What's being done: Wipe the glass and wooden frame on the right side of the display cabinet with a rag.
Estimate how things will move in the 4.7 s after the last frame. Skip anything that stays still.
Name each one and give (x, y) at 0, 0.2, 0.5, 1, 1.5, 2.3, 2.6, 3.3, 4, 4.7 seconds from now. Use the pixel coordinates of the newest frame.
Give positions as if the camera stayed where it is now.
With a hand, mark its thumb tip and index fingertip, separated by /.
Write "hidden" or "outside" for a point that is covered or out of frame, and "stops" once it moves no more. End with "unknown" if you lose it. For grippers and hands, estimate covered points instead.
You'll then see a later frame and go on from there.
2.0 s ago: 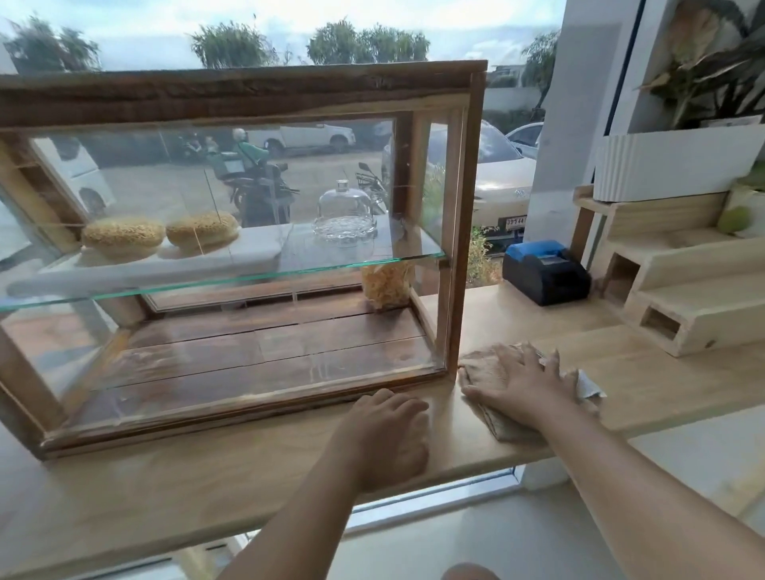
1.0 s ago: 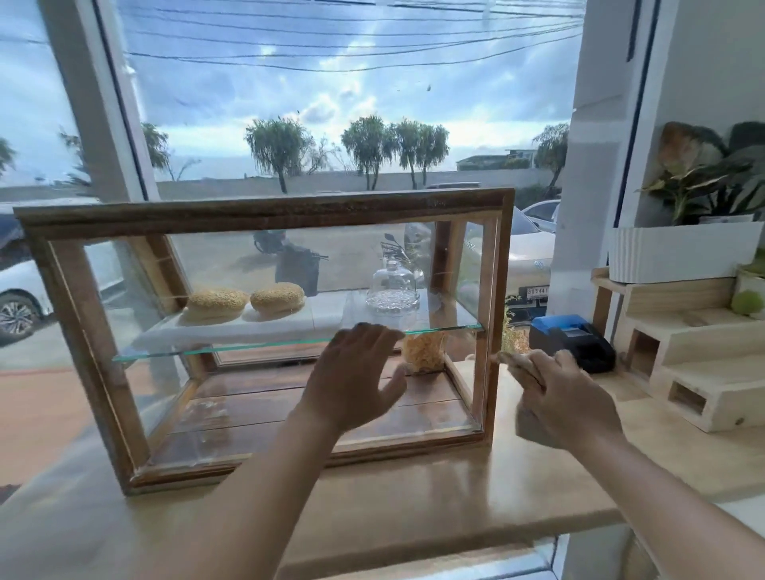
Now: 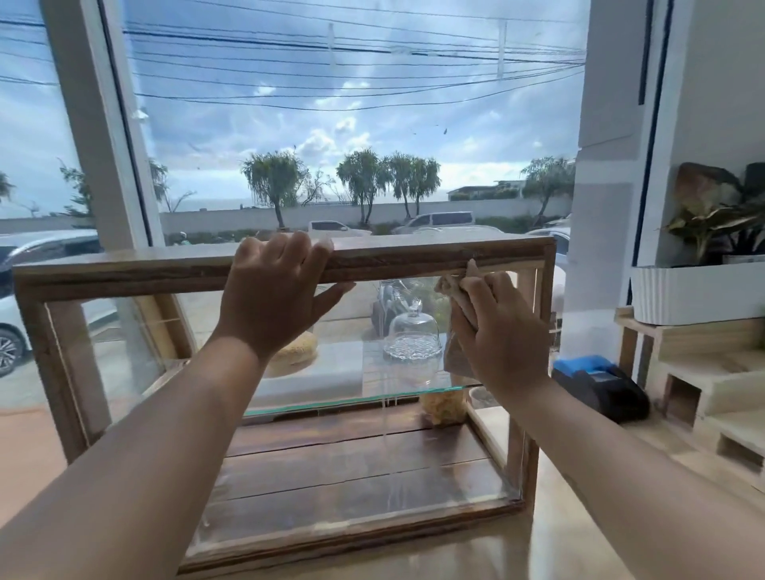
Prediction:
beige cloth rag: (463, 321) (500, 317) (500, 318) (505, 310) (519, 331) (522, 294) (521, 305) (488, 310) (487, 303) (469, 308)
right hand: (459, 296)/(467, 290) (497, 302)/(504, 295) (495, 300)/(502, 293) (508, 299)/(515, 287) (516, 321)/(515, 314) (516, 289)/(504, 283) (517, 302)/(502, 296) (480, 307)/(461, 303) (477, 293)/(467, 289) (457, 301)/(440, 300)

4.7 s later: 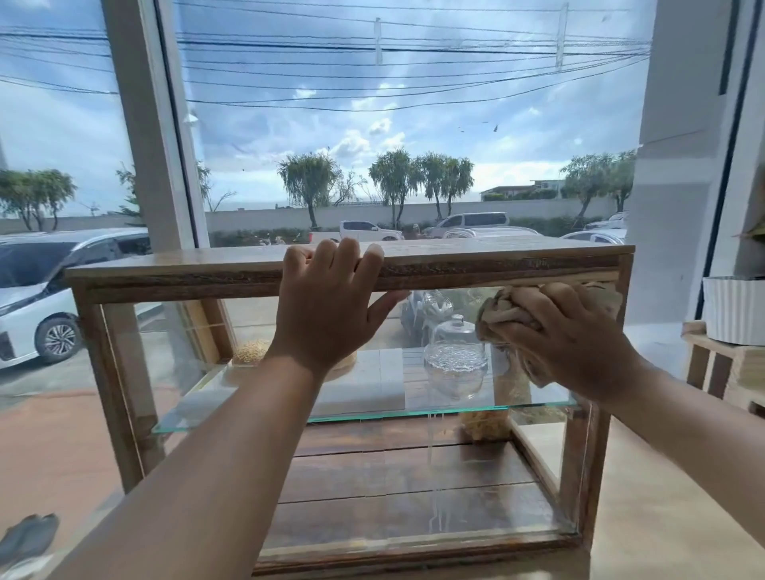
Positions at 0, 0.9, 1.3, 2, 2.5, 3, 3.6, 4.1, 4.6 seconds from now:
beige cloth rag: (532, 323) (557, 338) (553, 368) (583, 313) (578, 307) (580, 310) (559, 328) (534, 333) (507, 349)
right hand: (515, 314)/(495, 313) (553, 333)/(530, 327) (553, 365)/(528, 364) (574, 306)/(563, 300) (568, 307)/(560, 297) (574, 307)/(577, 294) (550, 320)/(553, 305) (531, 334)/(529, 320) (502, 355)/(501, 340)

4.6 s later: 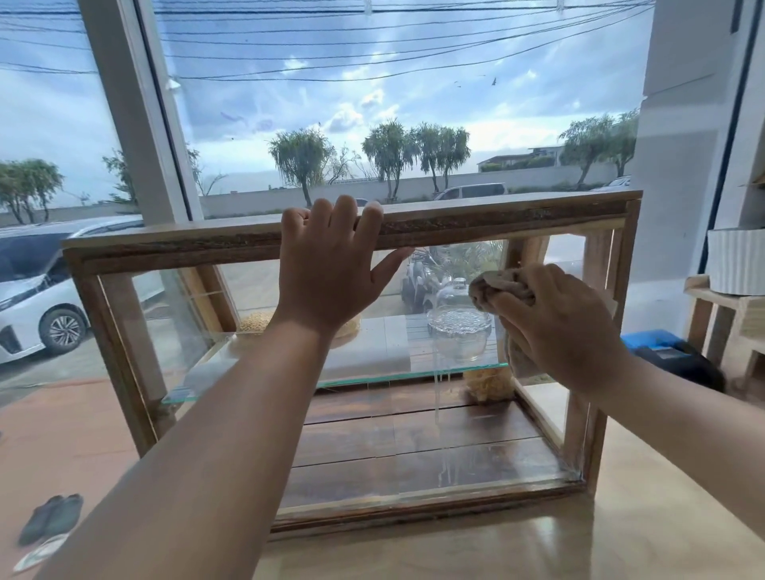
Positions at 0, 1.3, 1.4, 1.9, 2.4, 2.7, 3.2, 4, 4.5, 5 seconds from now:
beige cloth rag: (512, 305) (482, 306) (480, 321) (473, 320) (469, 300) (471, 342) (467, 337) (439, 300) (425, 289) (439, 287)
left hand: (402, 235)/(357, 212) (403, 235)/(354, 214) (402, 236)/(355, 213) (403, 236)/(356, 213) (402, 235)/(354, 214) (403, 234)/(354, 213) (402, 236)/(354, 213) (369, 245)/(351, 202) (373, 239)/(327, 216) (375, 238)/(328, 219)
right hand: (507, 312)/(505, 295) (468, 303)/(475, 296) (462, 322)/(470, 306) (452, 288)/(450, 288) (449, 274)/(451, 276) (457, 331)/(443, 324) (460, 329)/(439, 327) (427, 277)/(420, 282) (409, 287)/(401, 292) (432, 282)/(410, 268)

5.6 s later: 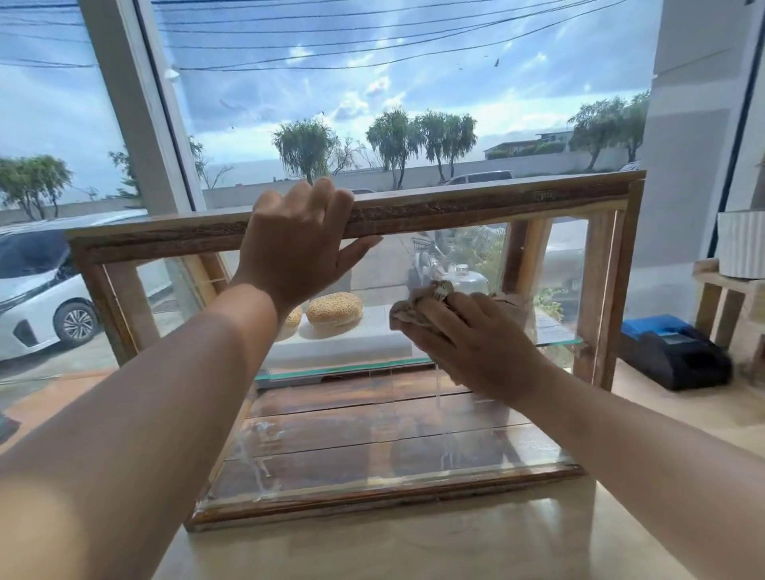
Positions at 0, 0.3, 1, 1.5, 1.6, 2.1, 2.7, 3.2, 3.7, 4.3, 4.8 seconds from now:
beige cloth rag: (440, 313) (511, 322) (490, 305) (446, 306) (416, 286) (460, 390) (420, 379) (590, 345) (537, 362) (538, 402) (505, 381)
right hand: (432, 326)/(406, 312) (514, 318)/(486, 298) (492, 305)/(467, 276) (441, 306)/(414, 287) (400, 266)/(395, 250) (442, 385)/(424, 391) (403, 368)/(391, 368) (593, 343)/(567, 322) (530, 344)/(527, 325) (520, 390)/(510, 374) (487, 368)/(481, 359)

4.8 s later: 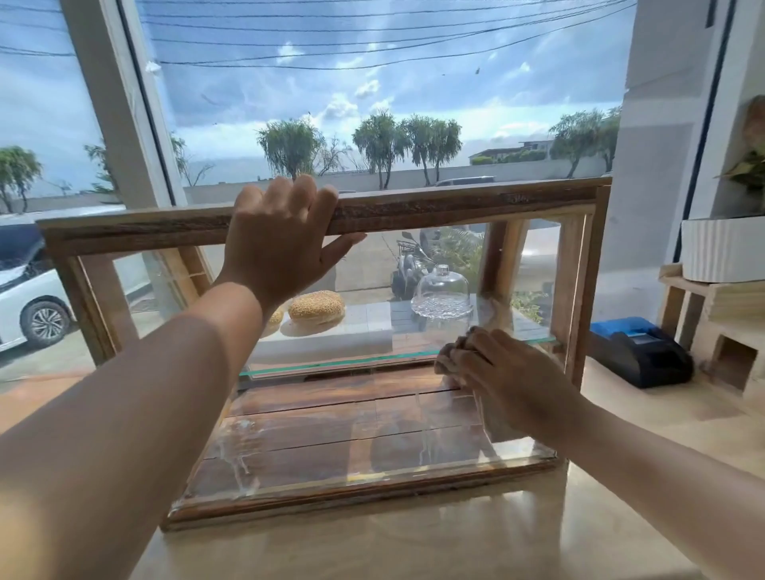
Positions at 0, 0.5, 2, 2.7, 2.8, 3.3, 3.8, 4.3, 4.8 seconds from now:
beige cloth rag: (480, 377) (444, 323) (522, 403) (503, 418) (510, 419) (452, 431) (393, 421) (424, 395) (421, 364)
left hand: (357, 222)/(309, 201) (357, 222)/(307, 199) (382, 223)/(314, 201) (379, 223)/(309, 197) (382, 225)/(310, 195) (382, 224)/(312, 196) stops
right hand: (464, 363)/(459, 355) (432, 315)/(419, 299) (519, 402)/(518, 383) (500, 402)/(506, 394) (511, 399)/(521, 393) (447, 429)/(443, 416) (381, 429)/(375, 414) (409, 399)/(397, 387) (417, 375)/(393, 359)

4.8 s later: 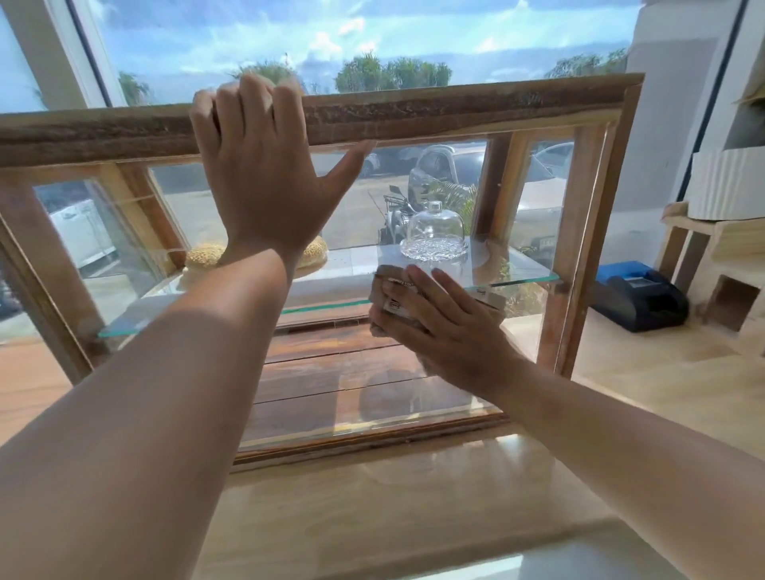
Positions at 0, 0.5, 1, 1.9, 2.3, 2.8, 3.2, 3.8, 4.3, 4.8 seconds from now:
beige cloth rag: (412, 306) (442, 325) (449, 361) (416, 372) (508, 398) (434, 428) (452, 428) (556, 428) (555, 403) (562, 170)
right hand: (407, 318)/(381, 301) (450, 324)/(419, 313) (464, 353)/(431, 363) (405, 385)/(380, 380) (495, 411)/(470, 405) (402, 432)/(393, 426) (433, 444)/(421, 422) (522, 421)/(524, 404) (572, 446)/(545, 401) (566, 161)/(573, 137)

